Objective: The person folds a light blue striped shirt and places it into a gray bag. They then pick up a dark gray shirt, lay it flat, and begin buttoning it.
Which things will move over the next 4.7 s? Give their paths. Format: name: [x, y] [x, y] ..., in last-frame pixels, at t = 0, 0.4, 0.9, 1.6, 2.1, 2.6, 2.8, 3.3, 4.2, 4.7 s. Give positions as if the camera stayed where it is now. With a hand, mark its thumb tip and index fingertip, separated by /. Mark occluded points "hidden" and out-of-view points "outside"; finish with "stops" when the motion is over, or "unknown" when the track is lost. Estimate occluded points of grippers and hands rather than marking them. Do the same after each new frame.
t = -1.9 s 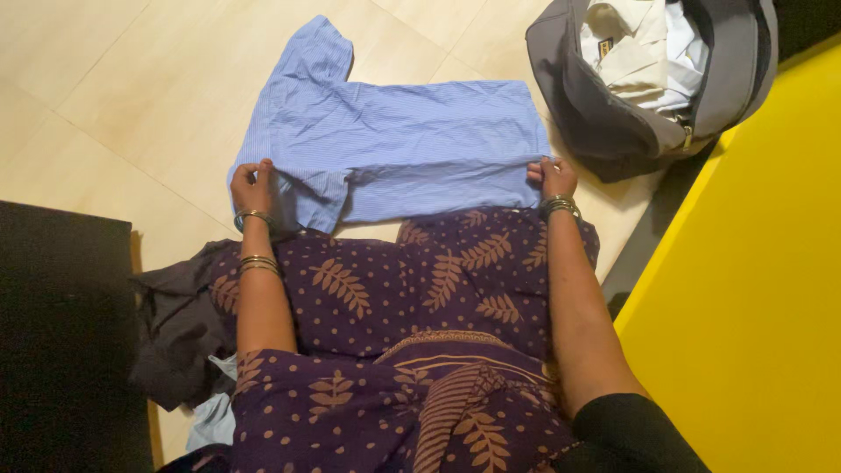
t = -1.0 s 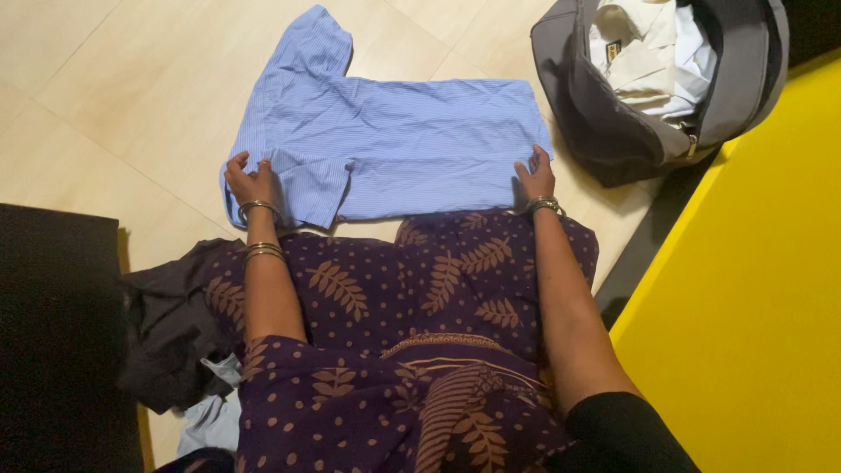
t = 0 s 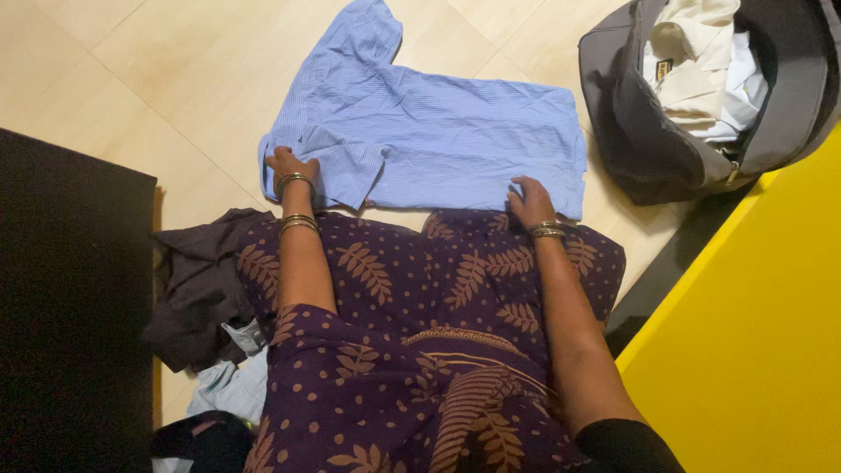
left hand: [311, 163]/[288, 152] [365, 186]/[356, 149] [390, 197]/[363, 152] [387, 196]/[363, 149] [396, 198]/[363, 152] [397, 204]/[361, 155] [398, 204]/[361, 155] [398, 204]/[361, 156] [397, 210]/[365, 160] [389, 208]/[364, 164]
right hand: [510, 193]/[515, 178] [495, 204]/[502, 182] [490, 201]/[496, 170] [472, 258]/[478, 255] [447, 204]/[455, 175] [502, 170]/[534, 155] [519, 170]/[555, 159] [476, 175]/[502, 150] [474, 190]/[495, 162] [470, 207]/[496, 175]

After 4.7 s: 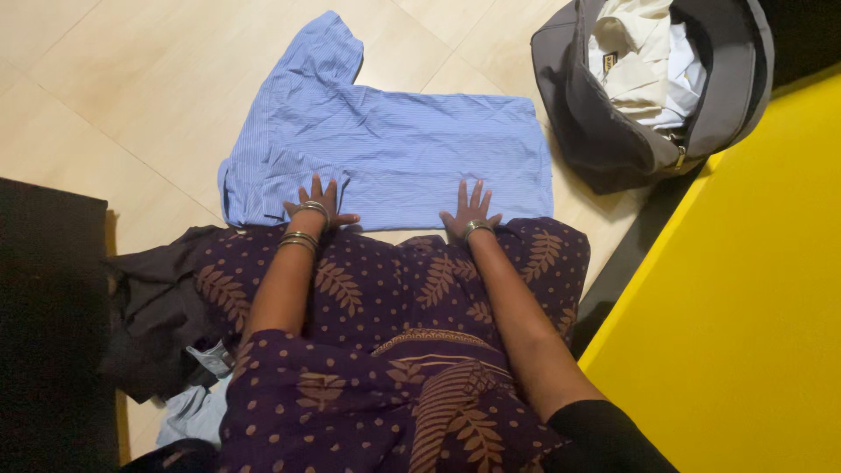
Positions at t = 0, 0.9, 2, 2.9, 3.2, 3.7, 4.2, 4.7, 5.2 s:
light blue striped shirt: [384, 156] [383, 165] [383, 167] [376, 163] [368, 162] [375, 180] [373, 188] [372, 194] [370, 197]
left hand: [361, 221]/[333, 180] [308, 215]/[293, 198] [306, 204]/[295, 194] [320, 209]/[305, 206] [351, 160]/[357, 136] [368, 137]/[362, 133] [225, 140]/[227, 150] [254, 231]/[263, 218] [264, 235]/[263, 221]
right hand: [440, 214]/[463, 182] [446, 206]/[466, 179] [460, 140]/[459, 133] [456, 118]/[462, 121] [455, 172]/[451, 159] [461, 190]/[465, 162] [471, 187]/[484, 162] [475, 211]/[489, 202] [469, 217]/[487, 208]

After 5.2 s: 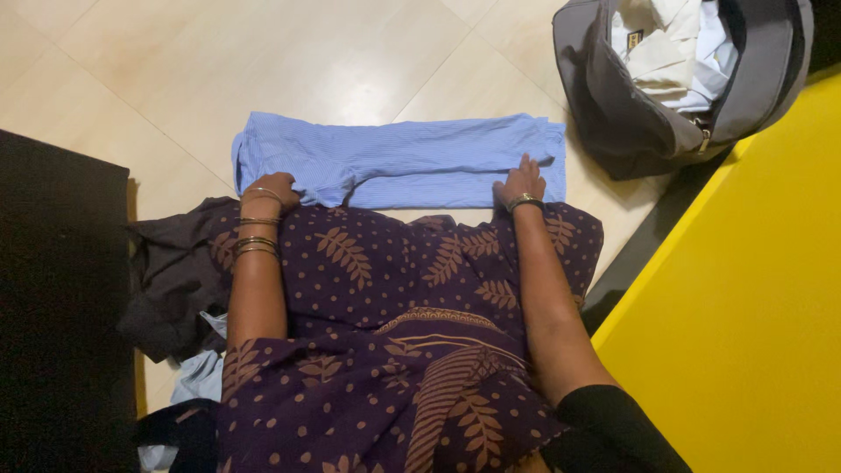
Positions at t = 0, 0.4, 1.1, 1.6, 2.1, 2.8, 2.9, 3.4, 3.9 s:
left hand: [293, 196]/[291, 183] [290, 193]/[294, 179] [287, 199]/[293, 185] [291, 199]/[293, 187] [296, 202]/[289, 194] [307, 171]/[278, 141] [311, 180]/[283, 153] [288, 186]/[278, 189] [299, 168]/[290, 154]
right hand: [497, 185]/[515, 176] [496, 196]/[517, 190] [529, 164]/[534, 158] [531, 144]/[550, 129] [527, 151]/[550, 133] [485, 170]/[494, 152] [483, 172]/[492, 155] [483, 177]/[491, 161] [481, 179]/[489, 162]

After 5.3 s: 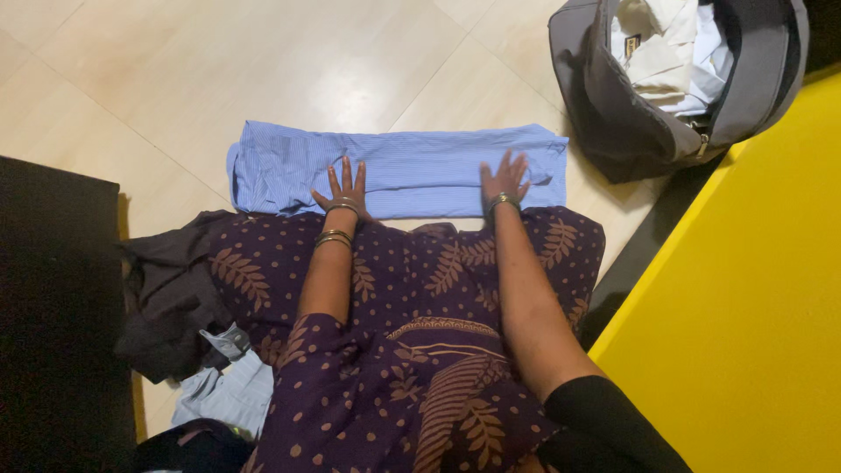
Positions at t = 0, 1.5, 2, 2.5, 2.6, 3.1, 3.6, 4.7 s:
light blue striped shirt: [394, 171] [388, 168] [361, 168] [360, 170] [360, 169] [360, 173] [363, 174] [350, 174]
left hand: [384, 226]/[360, 162] [376, 218]/[381, 175] [379, 213]/[387, 188] [390, 215]/[393, 191] [392, 213]/[395, 190] [413, 220]/[428, 195] [447, 240]/[442, 203] [425, 227]/[405, 194]
right hand: [483, 165]/[512, 150] [520, 169]/[531, 163] [449, 194]/[452, 165] [471, 174]/[478, 155] [479, 172]/[496, 150] [477, 157]/[475, 169] [477, 174]/[483, 173] [443, 180]/[452, 174]

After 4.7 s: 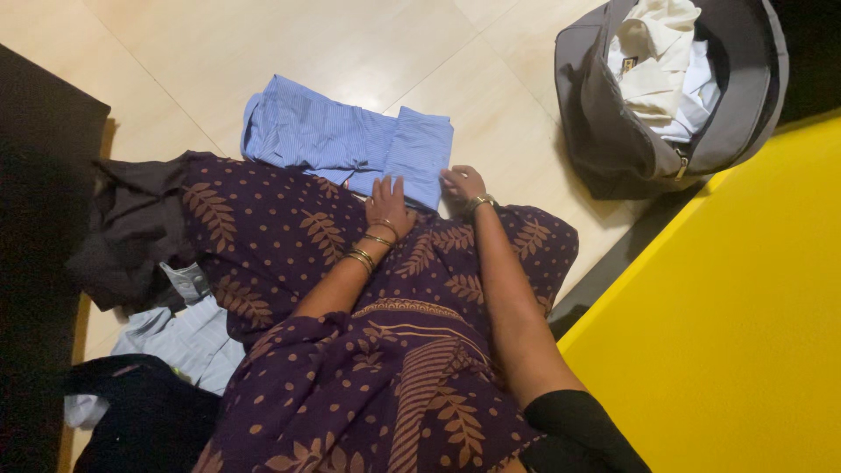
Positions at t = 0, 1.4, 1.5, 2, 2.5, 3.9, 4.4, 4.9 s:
light blue striped shirt: [350, 146] [373, 157] [373, 156] [370, 155] [369, 156] [409, 166] stops
left hand: [415, 213]/[401, 177] [410, 194]/[395, 189] [398, 188]/[362, 177] [405, 218]/[387, 185] [408, 225]/[389, 179] [372, 174]/[369, 158] [413, 184]/[405, 146] [415, 190]/[392, 150]
right hand: [441, 170]/[451, 167] [446, 170]/[452, 158] [442, 174]/[451, 165] [432, 179]/[431, 179] [420, 191]/[430, 204] [438, 167]/[454, 154] [411, 175]/[424, 141] [411, 178]/[443, 146]

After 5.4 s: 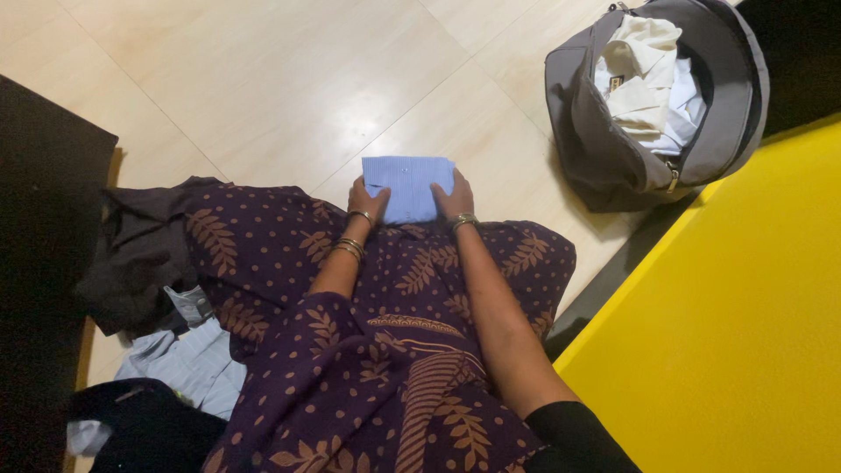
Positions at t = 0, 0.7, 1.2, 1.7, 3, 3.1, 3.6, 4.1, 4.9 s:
left hand: [390, 192]/[363, 180] [389, 213]/[401, 201] [404, 222]/[407, 183] [412, 215]/[403, 196] [391, 197]/[362, 179] [389, 197]/[362, 181] [385, 193]/[361, 179] [370, 190]/[352, 180] [375, 177]/[344, 170]
right hand: [430, 184]/[456, 167] [472, 182]/[475, 158] [410, 196]/[431, 164] [422, 189]/[429, 188] [433, 181]/[440, 179] [437, 183]/[447, 173] [437, 194]/[449, 177] [438, 193]/[448, 177] [416, 189]/[440, 166]

